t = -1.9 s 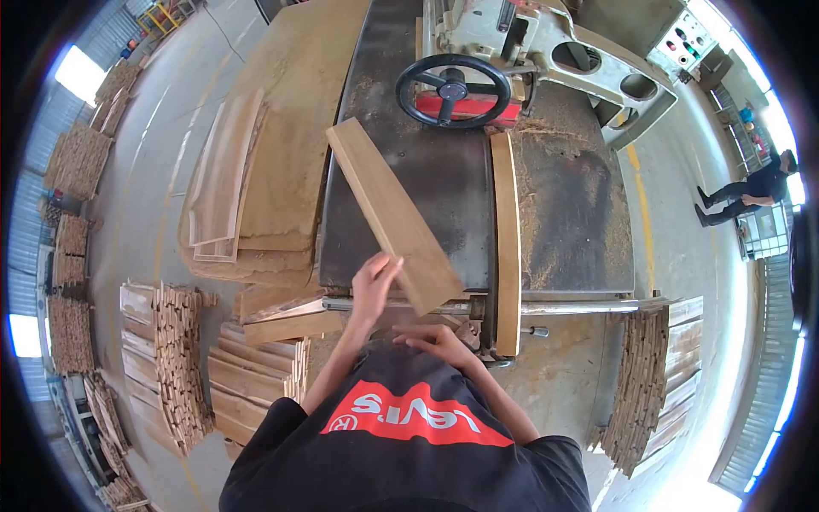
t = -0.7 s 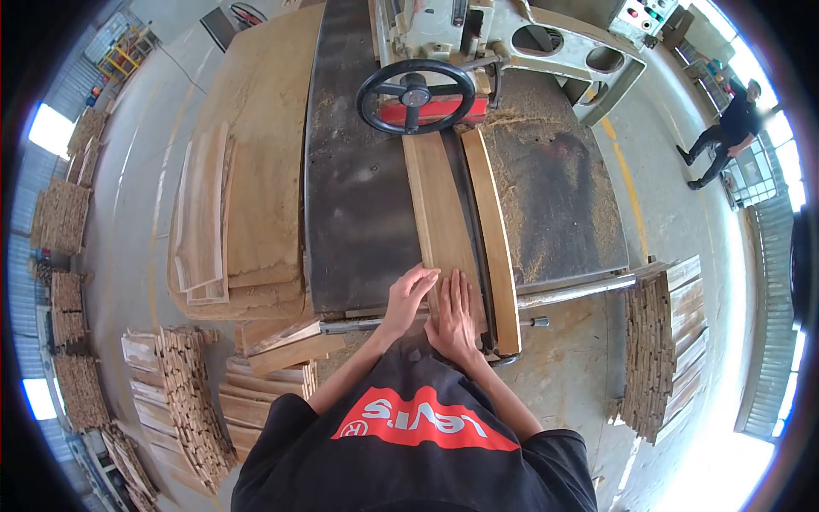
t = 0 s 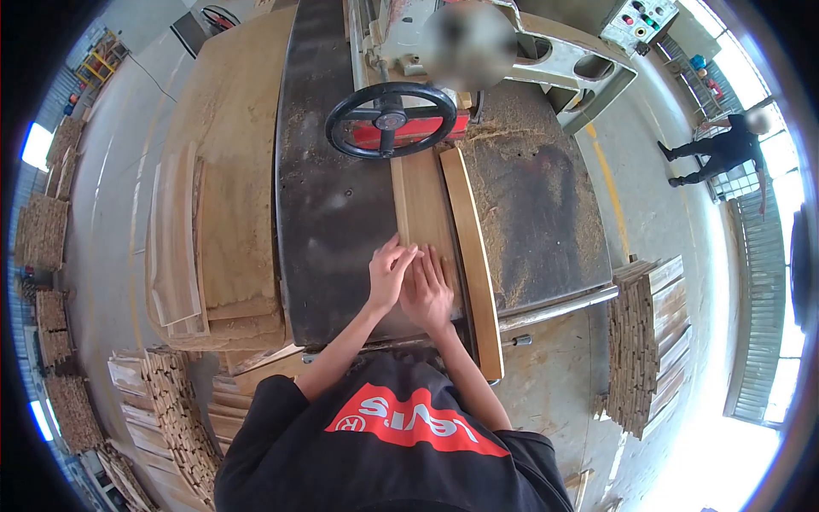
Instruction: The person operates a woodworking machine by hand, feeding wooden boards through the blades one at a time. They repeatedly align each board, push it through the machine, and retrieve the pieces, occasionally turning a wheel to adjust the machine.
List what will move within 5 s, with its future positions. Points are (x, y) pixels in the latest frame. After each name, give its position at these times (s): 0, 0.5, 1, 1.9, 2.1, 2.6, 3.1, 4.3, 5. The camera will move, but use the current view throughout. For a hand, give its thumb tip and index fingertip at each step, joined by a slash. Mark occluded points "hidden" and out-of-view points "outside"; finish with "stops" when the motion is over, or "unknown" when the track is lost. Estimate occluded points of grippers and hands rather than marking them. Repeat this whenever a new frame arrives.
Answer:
brown wooden board with mottled grain: (422, 205) (388, 181) outside outside outside outside outside outside (217, 172)
wooden board with a bulging wavy edge: (175, 237) (175, 237) (173, 241) (164, 258) (201, 313) (307, 325) (378, 313) (401, 204) (393, 178)
left hand: (412, 250)/(413, 251) (348, 213)/(345, 202) (191, 264)/(154, 271) (143, 266)/(164, 262) (163, 348)/(192, 314) (295, 356)/(312, 339) (359, 349)/(345, 330) (336, 193)/(353, 193) (257, 210)/(267, 198)
right hand: (404, 281)/(417, 251) (392, 222)/(394, 204) (372, 262)/(368, 244) (382, 271)/(376, 262) (380, 273)/(376, 264) (356, 413)/(348, 363) (424, 389)/(434, 349) (433, 275)/(420, 291) (413, 219)/(405, 227)

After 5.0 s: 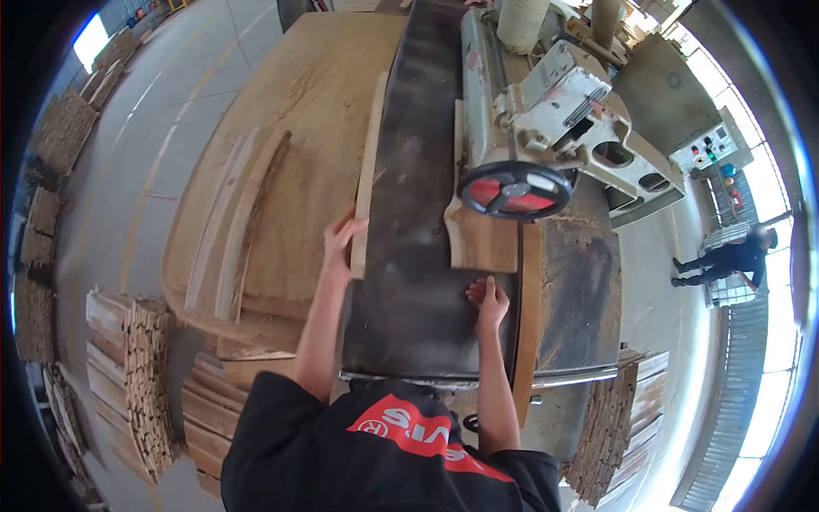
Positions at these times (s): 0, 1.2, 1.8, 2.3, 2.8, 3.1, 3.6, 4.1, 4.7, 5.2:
brown wooden board with mottled grain: (369, 173) (413, 430) (471, 412) (496, 373) (506, 325) (502, 303) (499, 266) (493, 227) (493, 227) hidden
wooden board with pale stripes: (243, 220) (243, 220) (243, 220) (243, 220) (243, 220) (243, 220) (243, 220) (243, 220) (241, 216) (333, 281)
left hand: (359, 220)/(365, 209) (365, 422)/(396, 385) (442, 445)/(417, 414) (456, 431)/(454, 387) (474, 393)/(471, 341) (475, 373)/(472, 319) (485, 319)/(479, 260) (414, 273)/(399, 233) (256, 254)/(216, 221) (310, 312)/(352, 287)
right hand: (491, 276)/(478, 281) (441, 419)/(441, 403) (446, 443)/(436, 436) (476, 421)/(467, 414) (485, 385)/(469, 394) (487, 364)/(475, 378) (492, 308)/(480, 317) (507, 274)/(491, 281) (486, 276)/(477, 286) (476, 279)/(471, 283)

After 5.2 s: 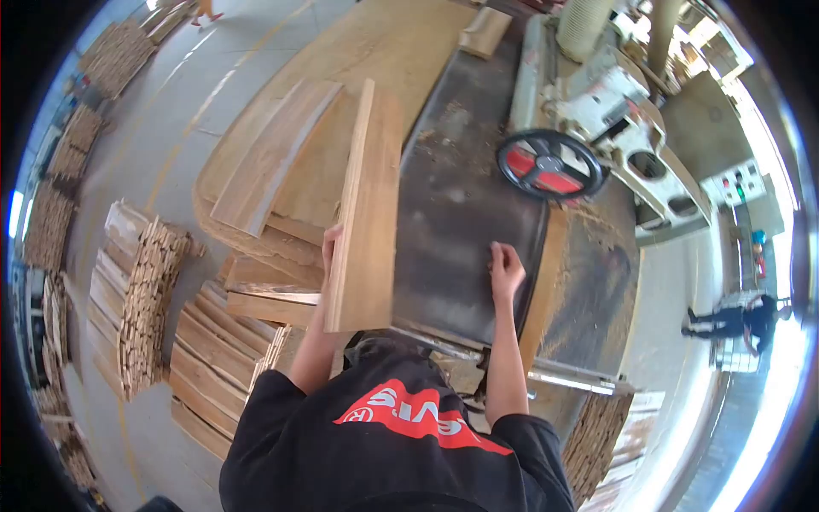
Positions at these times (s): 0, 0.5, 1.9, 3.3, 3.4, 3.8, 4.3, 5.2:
wooden board with a bulging wavy edge: (485, 32) (485, 32) (485, 32) (457, 69) (459, 71) (419, 174) (393, 303) (500, 313)
wooden board with pale stripes: (365, 207) (432, 289) (500, 275) (520, 192) (520, 192) hidden hidden hidden
left hand: (336, 224)/(381, 216) (400, 296)/(463, 297) (469, 357)/(471, 293) (447, 110)/(416, 96) (445, 106)/(427, 107) (363, 211)/(396, 207) (343, 316)/(405, 303) (436, 346)/(431, 329)
right hand: (497, 244)/(492, 249) (452, 356)/(467, 334) (485, 326)/(514, 310) (519, 249)/(532, 235) (511, 265)/(524, 249) (500, 283)/(508, 272) (461, 335)/(473, 316) (457, 378)/(452, 367)

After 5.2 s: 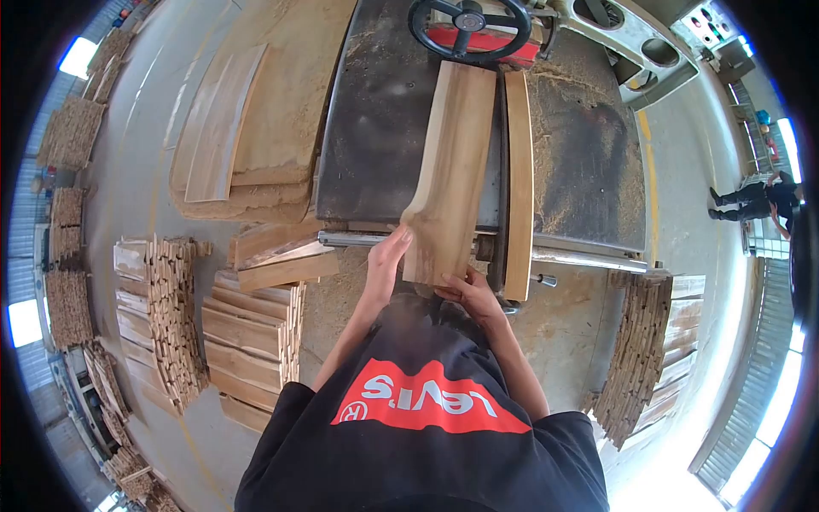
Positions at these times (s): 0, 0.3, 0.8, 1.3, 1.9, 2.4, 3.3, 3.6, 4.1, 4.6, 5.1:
wooden board with a bulging wavy edge: (452, 173) (468, 156) (452, 116) (426, 87) outside stops
wide orange-brown board with pale edges: (224, 124) (224, 124) (224, 124) (224, 124) (236, 126) (254, 175) (318, 224) (365, 223) (445, 185) (473, 154) (455, 94)
left hand: (405, 237)/(403, 224) (431, 212)/(446, 212) (452, 169)/(455, 171) (275, 144)/(250, 117) (254, 164)/(206, 157) (231, 222)/(249, 201) (330, 271)/(367, 244) (386, 271)/(415, 252) (439, 311)/(407, 232) (451, 249)/(436, 184) (388, 96)/(371, 63)
right hand: (448, 272)/(444, 264) (472, 260)/(457, 261) (480, 208)/(469, 225) (489, 149)/(480, 165) (455, 125)/(451, 131) (444, 122)/(442, 129) (354, 309)/(332, 262) (421, 321)/(396, 273) (475, 268)/(489, 238) (455, 226)/(469, 202) (460, 134)/(463, 125)

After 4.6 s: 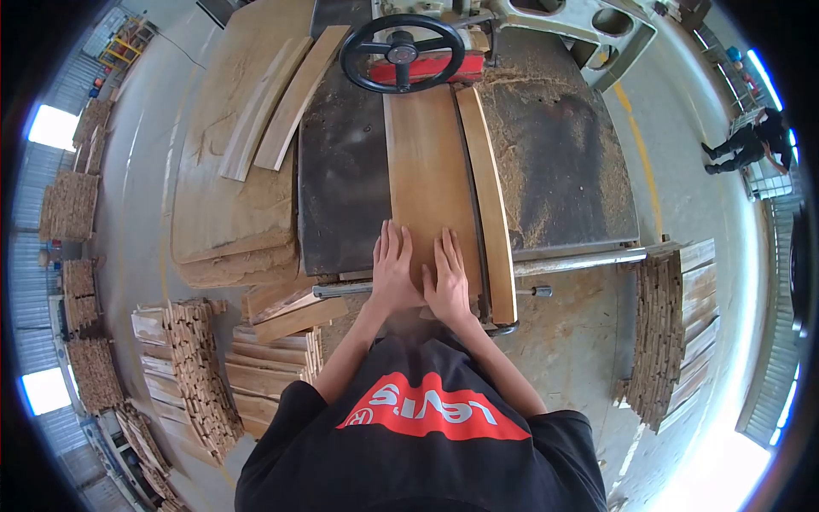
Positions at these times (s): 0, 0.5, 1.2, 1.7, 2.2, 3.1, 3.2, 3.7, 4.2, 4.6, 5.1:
brown wooden board with mottled grain: (298, 96) (298, 96) (322, 172) (351, 225) (427, 221) (434, 149) (431, 142) (428, 120) (393, 102) hidden hidden
wooden board with pale stripes: (262, 108) (262, 108) (262, 108) (262, 108) (262, 108) (262, 108) (262, 108) (263, 140) (313, 193) (370, 213) (436, 211)
wide orange-brown board with pale edges: (431, 192) (408, 137) (270, 98) stops
left hand: (433, 285)/(405, 228) (344, 149)/(321, 119) (309, 187)/(339, 183) (342, 239)/(378, 222) (407, 254)/(422, 256) (347, 159)/(343, 147) (299, 148)/(285, 134) (270, 154)/(247, 145) (298, 207)/(336, 180) (378, 231)/(396, 225) (382, 255)/(412, 236)
right hand: (431, 265)/(439, 239) (419, 171)/(420, 161) (387, 174)/(394, 147) (408, 325)/(409, 273) (444, 337)/(436, 332) (450, 209)/(444, 226) (449, 196)/(443, 213) (447, 152)/(437, 160) (343, 306)/(329, 251) (415, 318)/(421, 277) (456, 315)/(454, 312)

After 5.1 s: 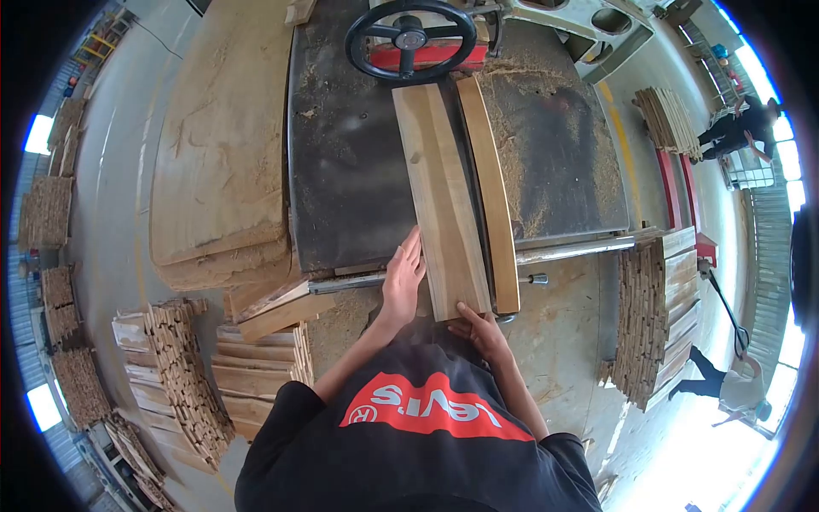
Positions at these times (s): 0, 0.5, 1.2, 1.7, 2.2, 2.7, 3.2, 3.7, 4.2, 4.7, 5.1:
wooden board with a bulging wavy edge: (301, 10) (301, 10) (301, 10) (300, 13) (330, 173) (393, 215) (454, 204) (448, 162) (423, 119) (411, 92) (411, 92)
wooden board with pale stripes: (442, 202) (441, 161) (431, 122) (428, 105) hidden hidden hidden hidden hidden hidden hidden
wide orange-brown board with pale edges: (262, 82) (262, 82) (262, 82) (262, 82) (262, 82) (262, 82) (262, 82) (262, 82) (247, 78) (249, 88) (252, 190)
left hand: (393, 249)/(419, 228) (381, 177)/(416, 165) (315, 44)/(299, 30) (328, 57)/(306, 49) (357, 183)/(310, 172) (373, 204)/(409, 192) (412, 211)/(436, 204) (417, 145)/(434, 154) (290, 112)/(253, 107) (279, 133)/(241, 130) (258, 236)/(305, 200)
right hand: (461, 306)/(456, 303) (453, 243)/(441, 261) (442, 160)/(432, 178) (441, 130)/(428, 141) (371, 250)/(387, 212) (446, 329)/(445, 288) (467, 307)/(454, 312) (462, 245)/(450, 266) (454, 177)/(444, 201) (425, 174)/(420, 180) (412, 184)/(412, 189)

